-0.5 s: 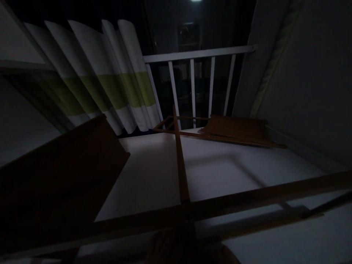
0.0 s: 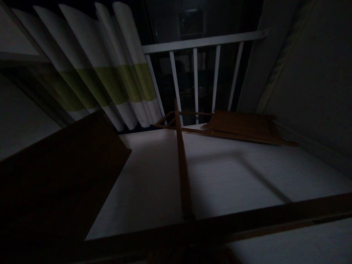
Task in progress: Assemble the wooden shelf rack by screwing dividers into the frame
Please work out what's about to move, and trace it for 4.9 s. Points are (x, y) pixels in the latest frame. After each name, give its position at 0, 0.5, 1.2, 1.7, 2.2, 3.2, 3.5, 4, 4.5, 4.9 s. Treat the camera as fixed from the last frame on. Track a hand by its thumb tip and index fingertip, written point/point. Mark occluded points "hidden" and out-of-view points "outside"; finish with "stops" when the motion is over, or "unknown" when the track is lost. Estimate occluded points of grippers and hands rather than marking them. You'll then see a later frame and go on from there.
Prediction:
wooden shelf rack frame: (193, 231) (193, 231) (178, 191) (176, 181) (172, 186) (169, 189) (176, 182) (177, 181) (179, 181) (182, 188)
wooden divider panel: (183, 165) (183, 165) (183, 165) (183, 165) (183, 165) (192, 173) (194, 172) (193, 171) (194, 172) (195, 175)
metal hex key: hidden hidden (218, 252) (210, 229) hidden hidden hidden hidden hidden hidden

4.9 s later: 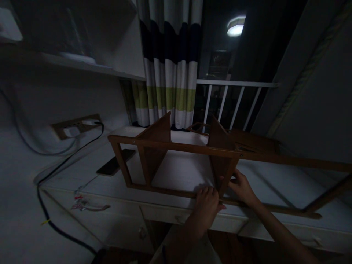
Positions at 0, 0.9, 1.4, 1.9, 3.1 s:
wooden shelf rack frame: (219, 153) (222, 158) (222, 160) (222, 160) (222, 164)
wooden divider panel: (222, 155) (226, 159) stops
left hand: (228, 207)/(218, 197) (228, 211)/(218, 198) (230, 212)/(218, 199) (229, 217)/(219, 199) (188, 208)/(189, 205)
right hand: (222, 178)/(223, 171) (228, 185)/(228, 177) stops

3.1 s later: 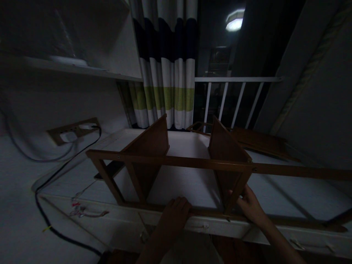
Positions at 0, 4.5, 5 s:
wooden divider panel: (228, 163) hidden (242, 164)

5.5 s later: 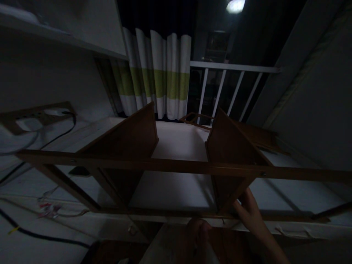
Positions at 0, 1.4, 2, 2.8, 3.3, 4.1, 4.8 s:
wooden shelf rack frame: (223, 169) (224, 169) (217, 170) (206, 169) (207, 170) (207, 169) (215, 165)
wooden divider panel: (232, 158) (225, 143) (220, 142) (213, 142) (213, 142) (212, 142) (219, 153)
metal hex key: hidden (306, 211) (287, 171) (291, 163) (285, 162) hidden hidden
left hand: (205, 223)/(210, 232) (274, 185)/(280, 168) (266, 171)/(272, 171) (265, 175)/(276, 172) (265, 175)/(284, 167) (268, 174)/(260, 173) (278, 174)/(262, 174)
right hand: (231, 196)/(230, 187) (278, 208)/(278, 205) (269, 182)/(269, 174) (263, 187)/(271, 171) (266, 192)/(265, 176) unknown

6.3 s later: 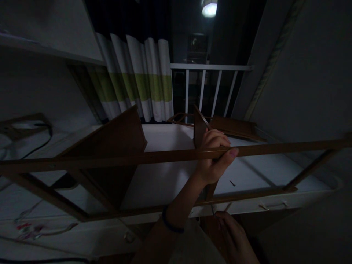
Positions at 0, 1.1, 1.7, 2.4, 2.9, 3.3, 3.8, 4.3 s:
metal hex key: (227, 208) (226, 208) (215, 208) (210, 208) (211, 209) (212, 208) (212, 205) hidden
right hand: (221, 226)/(215, 219) (221, 225)/(218, 223) (211, 209)/(209, 213) (213, 216)/(212, 211) (214, 220)/(214, 219) (215, 219)/(213, 217) (215, 217)/(213, 214) (214, 216)/(212, 212)

